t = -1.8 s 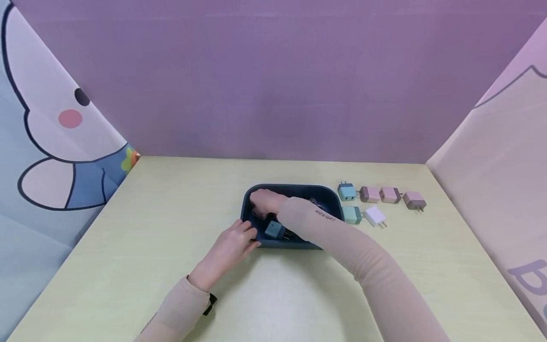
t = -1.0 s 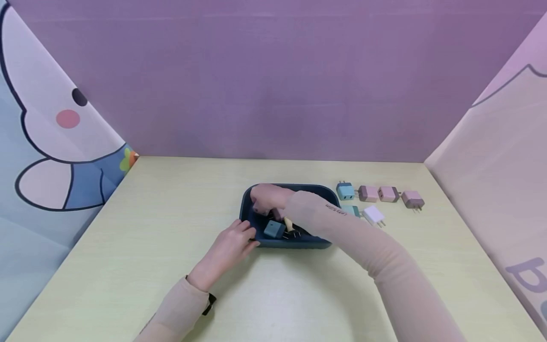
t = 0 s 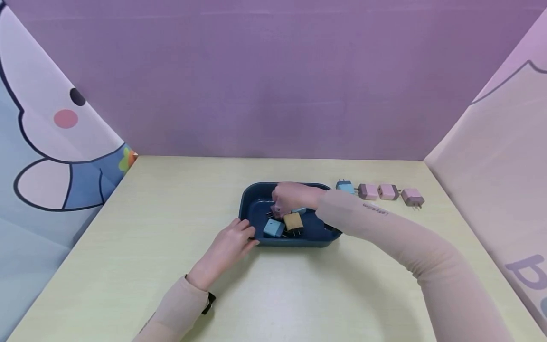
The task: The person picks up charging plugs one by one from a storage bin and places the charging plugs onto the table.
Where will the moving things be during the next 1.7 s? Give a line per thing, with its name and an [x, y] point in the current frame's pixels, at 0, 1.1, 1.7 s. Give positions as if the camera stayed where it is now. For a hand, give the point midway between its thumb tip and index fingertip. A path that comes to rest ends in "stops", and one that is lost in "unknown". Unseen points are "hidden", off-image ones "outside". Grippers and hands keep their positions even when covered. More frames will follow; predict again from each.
pink charging plug: [278, 206] [311, 201] [330, 196]
right hand: [279, 206] [307, 199] [326, 193]

